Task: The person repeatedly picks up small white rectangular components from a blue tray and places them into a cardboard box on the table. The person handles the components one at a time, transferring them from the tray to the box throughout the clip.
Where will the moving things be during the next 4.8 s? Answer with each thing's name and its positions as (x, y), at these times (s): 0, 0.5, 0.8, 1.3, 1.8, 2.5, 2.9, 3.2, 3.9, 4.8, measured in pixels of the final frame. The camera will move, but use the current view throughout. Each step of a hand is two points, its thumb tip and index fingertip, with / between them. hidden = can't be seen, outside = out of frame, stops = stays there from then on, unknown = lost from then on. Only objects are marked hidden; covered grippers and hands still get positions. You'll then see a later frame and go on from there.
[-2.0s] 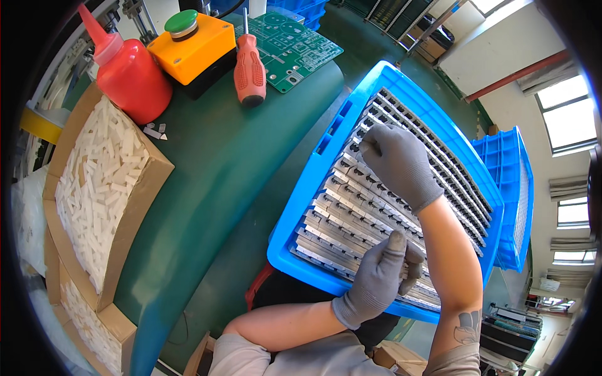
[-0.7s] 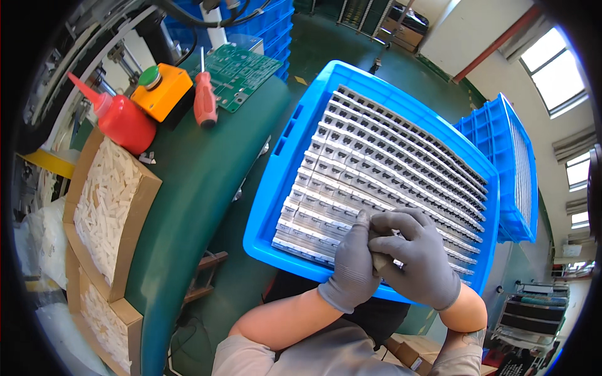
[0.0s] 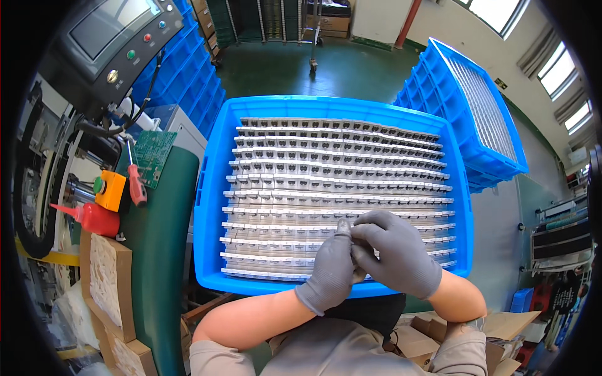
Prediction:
small white rectangular piece: hidden (373, 225) (372, 226) (376, 170) (364, 172) hidden hidden hidden hidden hidden
small white rectangular piece: hidden hidden hidden hidden hidden hidden hidden (360, 229) (358, 170) hidden
left hand: (340, 221)/(363, 243) (357, 203)/(375, 227) (362, 203)/(375, 224) (365, 207)/(370, 237) (367, 210)/(373, 241) (346, 198)/(372, 229) (350, 198)/(376, 229) (354, 200)/(375, 226) (368, 209)/(373, 244) (346, 197)/(376, 231)
right hand: (358, 250)/(358, 236) (376, 230)/(378, 220) (376, 229)/(377, 218) (380, 172)/(380, 167) (371, 172)/(369, 168) (370, 231)/(363, 221) (371, 234)/(370, 225) (370, 234)/(369, 225) (363, 171)/(363, 167) (374, 204)/(365, 193)

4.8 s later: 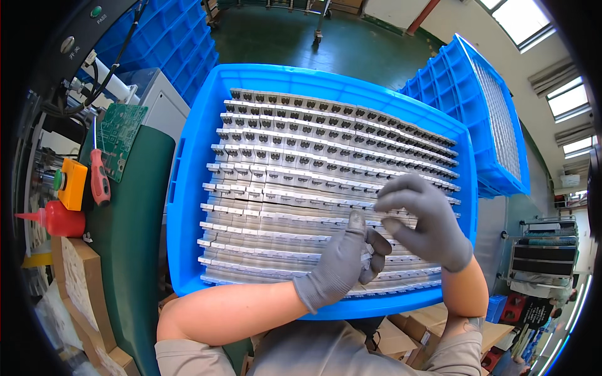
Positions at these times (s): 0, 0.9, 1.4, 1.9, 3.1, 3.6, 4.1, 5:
small white rectangular piece: hidden hidden (385, 237) (369, 180) hidden hidden hidden hidden
left hand: (355, 208)/(382, 249) (366, 213)/(385, 248) (378, 222)/(385, 247) (386, 227)/(387, 255) (359, 209)/(385, 248) (359, 209)/(383, 251) (360, 208)/(388, 246) (379, 218)/(387, 258)
right hand: (387, 221)/(380, 207) (383, 253)/(382, 245) (389, 243)/(392, 237) (378, 185)/(379, 181) (382, 211)/(379, 195) (372, 265)/(373, 256) (377, 267)/(377, 255) (374, 184)/(375, 180)

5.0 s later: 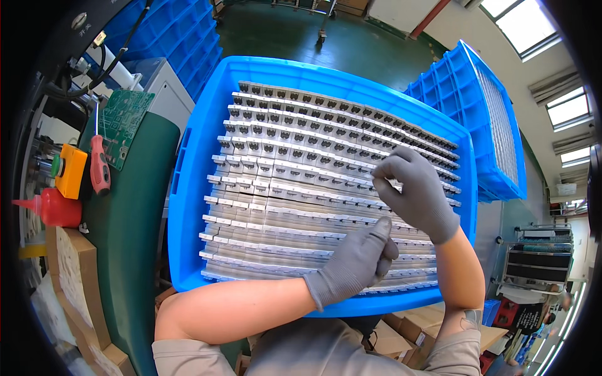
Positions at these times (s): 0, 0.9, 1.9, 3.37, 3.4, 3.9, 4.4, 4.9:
small white rectangular piece: (373, 177) (350, 167) hidden hidden hidden hidden hidden hidden
small white rectangular piece: hidden hidden hidden hidden hidden hidden (381, 235) (349, 152)
left hand: (384, 216)/(391, 256) (382, 216)/(394, 258) (376, 208)/(395, 249) (387, 220)/(399, 255) (384, 217)/(399, 253) (366, 202)/(394, 246) (368, 205)/(391, 247) (377, 208)/(394, 250)
right hand: (379, 183)/(381, 178) (362, 171)/(355, 162) (391, 251)/(388, 243) (347, 163)/(340, 156) (350, 163)/(343, 155) (385, 248)/(384, 237) (391, 239)/(391, 233) (355, 158)/(355, 150)

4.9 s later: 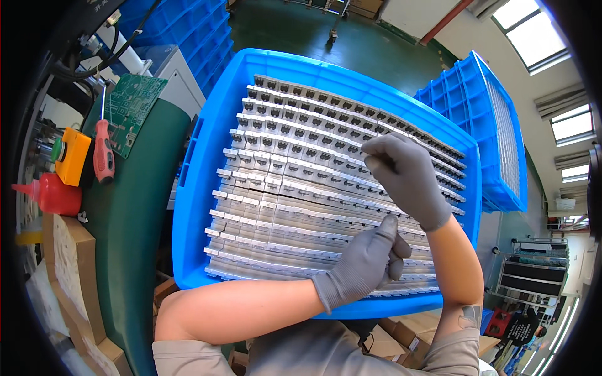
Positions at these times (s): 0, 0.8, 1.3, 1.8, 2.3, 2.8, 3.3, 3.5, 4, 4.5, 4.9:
handful of small white plastic pieces: hidden hidden hidden hidden hidden hidden hidden hidden (360, 258) (341, 264) (341, 267)
small white rectangular piece: (364, 155) (336, 154) (335, 151) (333, 149) hidden hidden hidden hidden hidden hidden hidden
left hand: (390, 212)/(402, 255) (397, 217)/(410, 259) (397, 218)/(409, 259) (398, 218)/(408, 259) (399, 219)/(410, 260) (402, 221)/(410, 259) (399, 219)/(409, 260) (394, 213)/(404, 255) (339, 200)/(387, 218) (320, 223)/(355, 234) (318, 223)/(350, 240)
right hand: (370, 162)/(370, 153) (343, 156)/(344, 152) (345, 159)/(337, 153) (341, 152)/(338, 146) (356, 177)/(334, 161) (355, 177)/(333, 161) (355, 176)/(332, 161) (373, 167)/(351, 154) (374, 276)/(369, 258) (354, 269)/(344, 262) (354, 253)/(347, 244)

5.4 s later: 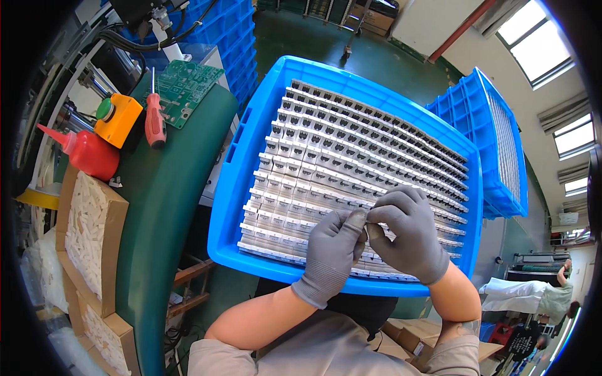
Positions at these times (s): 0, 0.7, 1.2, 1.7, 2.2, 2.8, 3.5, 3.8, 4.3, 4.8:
handful of small white plastic pieces: hidden hidden (324, 241) (331, 242) (334, 242) hidden hidden hidden (335, 244) (336, 243)
small white rectangular piece: (366, 224) (349, 145) hidden hidden hidden hidden hidden hidden hidden hidden
left hand: (355, 210)/(364, 222) (319, 206)/(340, 218) (306, 205)/(339, 213) (309, 203)/(347, 210) (311, 202)/(347, 217) (316, 203)/(341, 229) (320, 206)/(345, 229) (321, 206)/(346, 231) (312, 204)/(347, 222) (314, 204)/(354, 211)
right hand: (374, 222)/(376, 217) (354, 145)/(354, 144) (360, 147)/(354, 143) (340, 233)/(334, 224) (340, 234)/(341, 227) (349, 141)/(350, 141) (343, 140)/(344, 139) (342, 142)/(343, 139) (353, 146)/(346, 137) (348, 235)/(340, 228)

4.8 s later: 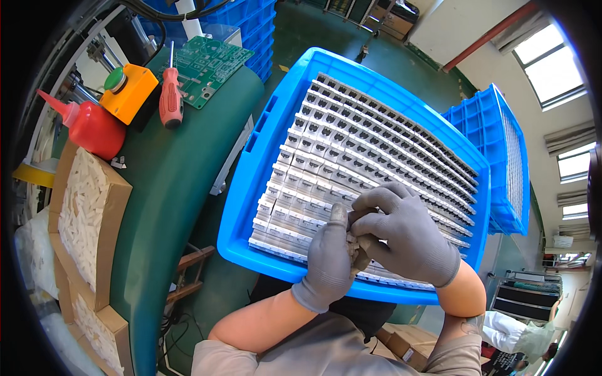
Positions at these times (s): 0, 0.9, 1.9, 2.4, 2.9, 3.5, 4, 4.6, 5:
handful of small white plastic pieces: (353, 246) hidden hidden (346, 244) (356, 250) stops
small white rectangular piece: hidden (374, 207) (353, 135) hidden hidden hidden hidden hidden hidden
small white rectangular piece: hidden hidden hidden hidden hidden (358, 126) (335, 132) stops
left hand: (334, 204)/(373, 215) (343, 207)/(366, 225) (351, 213)/(371, 230) (322, 205)/(369, 215) (339, 205)/(370, 225) (345, 210)/(376, 231) stops
right hand: (367, 239)/(361, 232) (377, 209)/(380, 204) (358, 139)/(355, 134) (361, 220)/(353, 206) (365, 237)/(366, 226) (362, 130)/(362, 124) (340, 133)/(343, 130) (348, 134)/(336, 127) (339, 132)/(338, 125)

